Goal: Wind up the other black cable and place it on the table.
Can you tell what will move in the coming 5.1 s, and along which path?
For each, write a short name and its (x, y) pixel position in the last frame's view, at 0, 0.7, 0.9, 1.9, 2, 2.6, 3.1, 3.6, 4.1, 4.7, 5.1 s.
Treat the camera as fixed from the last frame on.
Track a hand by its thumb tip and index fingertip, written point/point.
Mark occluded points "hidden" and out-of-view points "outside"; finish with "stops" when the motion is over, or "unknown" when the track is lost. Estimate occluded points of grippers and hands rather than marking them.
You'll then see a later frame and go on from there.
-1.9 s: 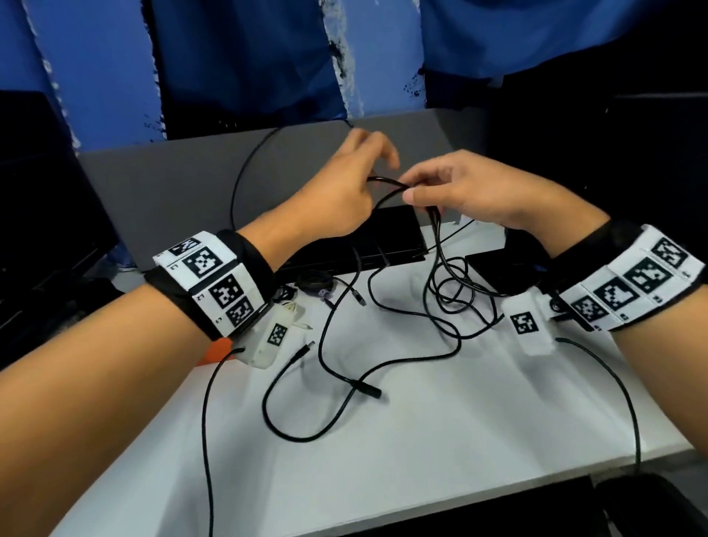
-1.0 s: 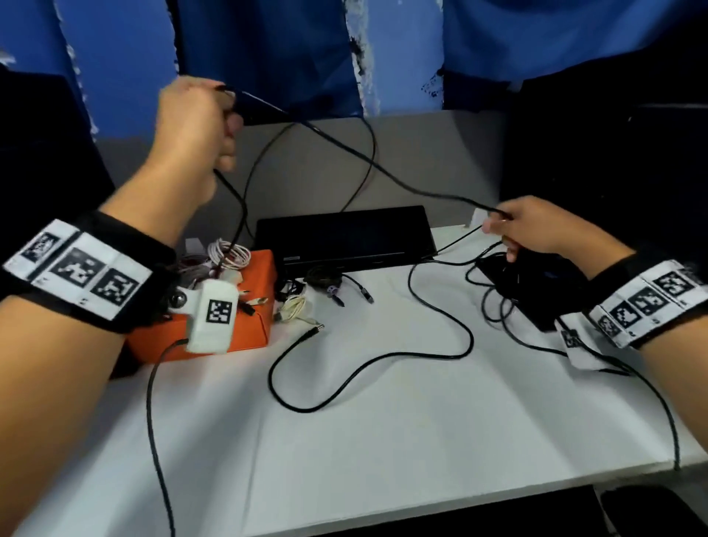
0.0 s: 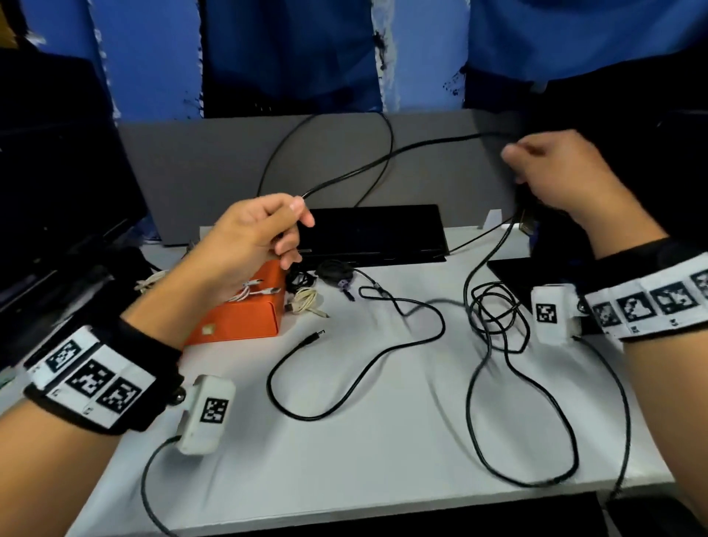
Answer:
long black cable: (470, 282) (373, 333) (326, 321) (387, 318) (358, 299) (369, 322) (328, 335) (393, 331) (376, 360) (390, 336) (408, 355)
left hand: (305, 203)/(313, 228) (271, 210)/(311, 199) (293, 225)/(314, 200) (301, 239)/(306, 255) (321, 252)/(328, 270) (318, 242)/(356, 267) (317, 246)/(333, 230) (276, 223)/(285, 248) (283, 249)/(292, 267) (314, 233)/(324, 243) (312, 221)/(320, 238)
right hand: (501, 149)/(504, 157) (358, 269)/(332, 238) (312, 331)/(292, 317) (392, 233)/(394, 167) (358, 253)/(335, 212) (359, 242)/(371, 273) (325, 357)/(318, 351) (387, 246)/(394, 267) (346, 240)/(333, 249) (324, 229)/(332, 218) (406, 133)/(393, 170)

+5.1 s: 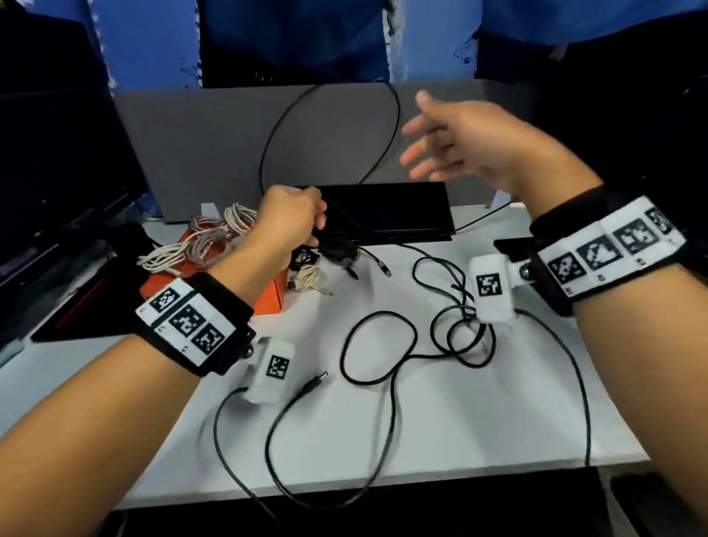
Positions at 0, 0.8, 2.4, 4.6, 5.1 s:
long black cable: (412, 332) (360, 305) (432, 220) (247, 299) (330, 183)
left hand: (315, 195)/(323, 212) (328, 244)/(357, 260) (251, 179)/(260, 208) (191, 128)/(206, 152) outside
right hand: (415, 99)/(400, 140) (360, 227)/(369, 271) (412, 221)/(446, 230) (271, 386)/(258, 342) (486, 206)/(428, 172)

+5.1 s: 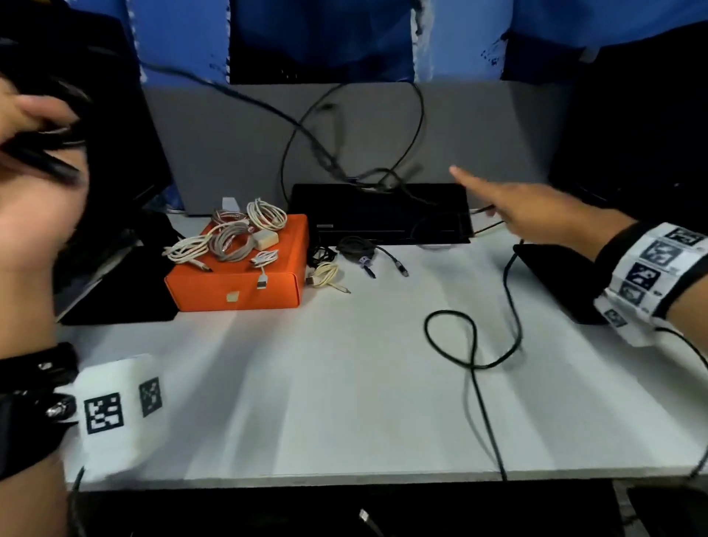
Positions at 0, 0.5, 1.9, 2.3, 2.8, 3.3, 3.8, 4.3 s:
long black cable: (354, 180) (357, 335) (311, 308) (397, 268) (433, 217) (402, 301) (369, 281) (331, 207)
left hand: outside/(10, 171) (161, 109)/(196, 121) (250, 153)/(274, 145) (339, 261)/(338, 300) (241, 195)/(241, 230) (228, 150)/(241, 180) (352, 218)/(362, 264) (265, 149)/(320, 137)
right hand: (510, 209)/(452, 172) (549, 262)/(517, 218) (315, 344)/(290, 330) (392, 215)/(399, 263) (618, 131)/(599, 158) (529, 154)/(525, 204) (375, 220)/(346, 246) (354, 248)/(356, 271)

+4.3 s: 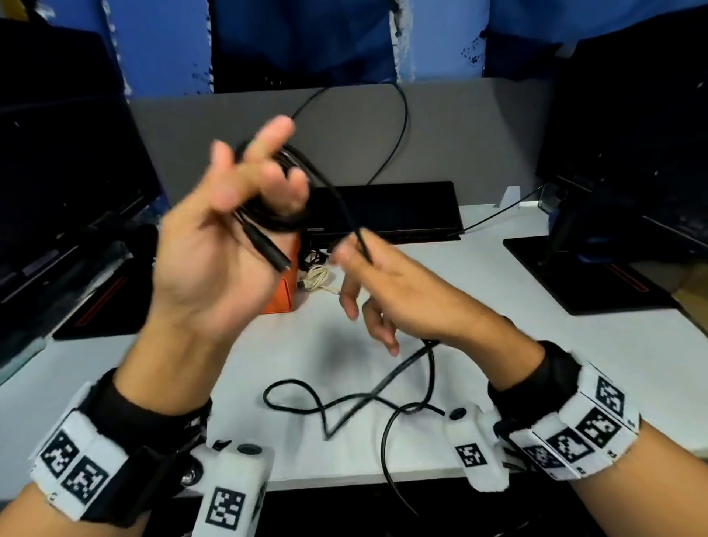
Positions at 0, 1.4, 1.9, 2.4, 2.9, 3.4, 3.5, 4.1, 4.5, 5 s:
long black cable: (310, 210) (322, 241) (350, 265) (289, 241) (348, 266) (346, 289) (348, 278) (283, 232) (322, 266) (339, 268)
left hand: (240, 157)/(293, 142) (310, 207)/(308, 239) (329, 210)/(346, 242) (276, 180)/(304, 179) (331, 228)/(357, 273) (344, 234)/(354, 300) (343, 226)/(378, 282) (253, 165)/(300, 167) (332, 227)/(308, 298) (330, 215)/(332, 260)
right hand: (335, 250)/(340, 272) (383, 195)/(364, 170) (358, 206)/(364, 248) (312, 329)/(313, 326) (354, 204)/(331, 228) (359, 194)/(359, 274) (357, 188)/(368, 271) (321, 307)/(317, 300) (356, 264)/(358, 247) (350, 214)/(338, 250)

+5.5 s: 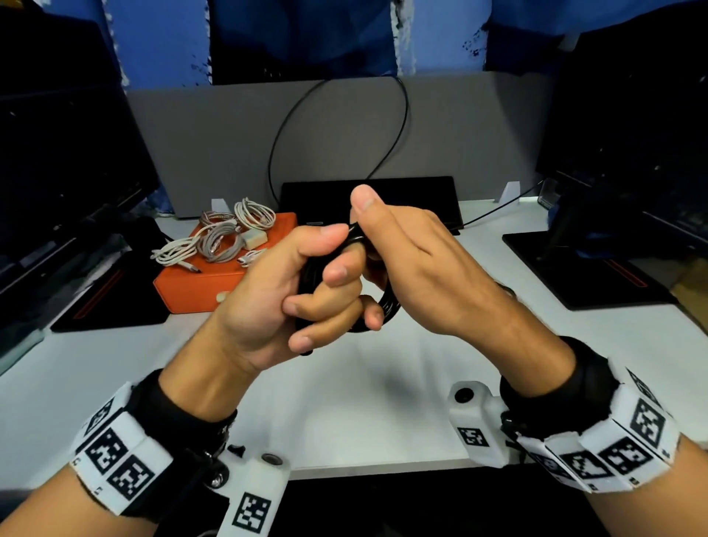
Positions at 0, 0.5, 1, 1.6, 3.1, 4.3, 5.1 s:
long black cable: (348, 279) (261, 211) (319, 252) (352, 290) (339, 269) (315, 247) (326, 244)
left hand: (353, 235)/(343, 283) (241, 143)/(288, 145) (322, 205)/(340, 291) (369, 243)/(393, 286) (350, 221)/(357, 272) (339, 234)/(282, 312) (313, 189)/(326, 233)
right hand: (353, 188)/(364, 263) (304, 327)/(295, 322) (340, 207)/(333, 212) (363, 182)/(388, 287) (358, 179)/(349, 246) (326, 226)/(349, 222) (365, 185)/(345, 240)

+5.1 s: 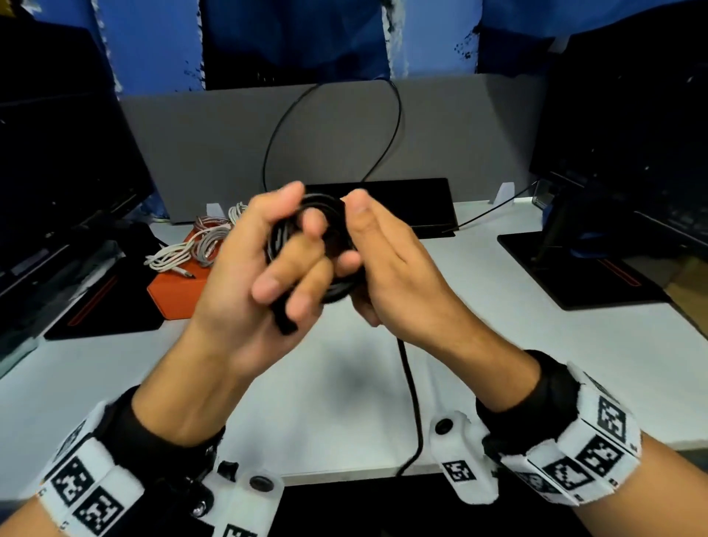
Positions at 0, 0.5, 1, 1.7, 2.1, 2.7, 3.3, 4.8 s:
long black cable: (315, 249) (285, 210) (308, 267) (348, 275) (372, 306) (295, 222) (326, 269) (331, 265)
left hand: (301, 194)/(313, 239) (312, 202)/(331, 198) (331, 279)/(340, 306) (343, 236)/(359, 262) (368, 255)/(362, 298) (291, 182)/(305, 212) (329, 243)/(318, 283) (341, 249)/(310, 296)
right hand: (354, 190)/(336, 245) (296, 315)/(299, 326) (336, 247)/(341, 234) (344, 202)/(361, 250) (353, 207)/(364, 253) (317, 300)/(313, 302) (359, 216)/(353, 214) (334, 214)/(345, 222)

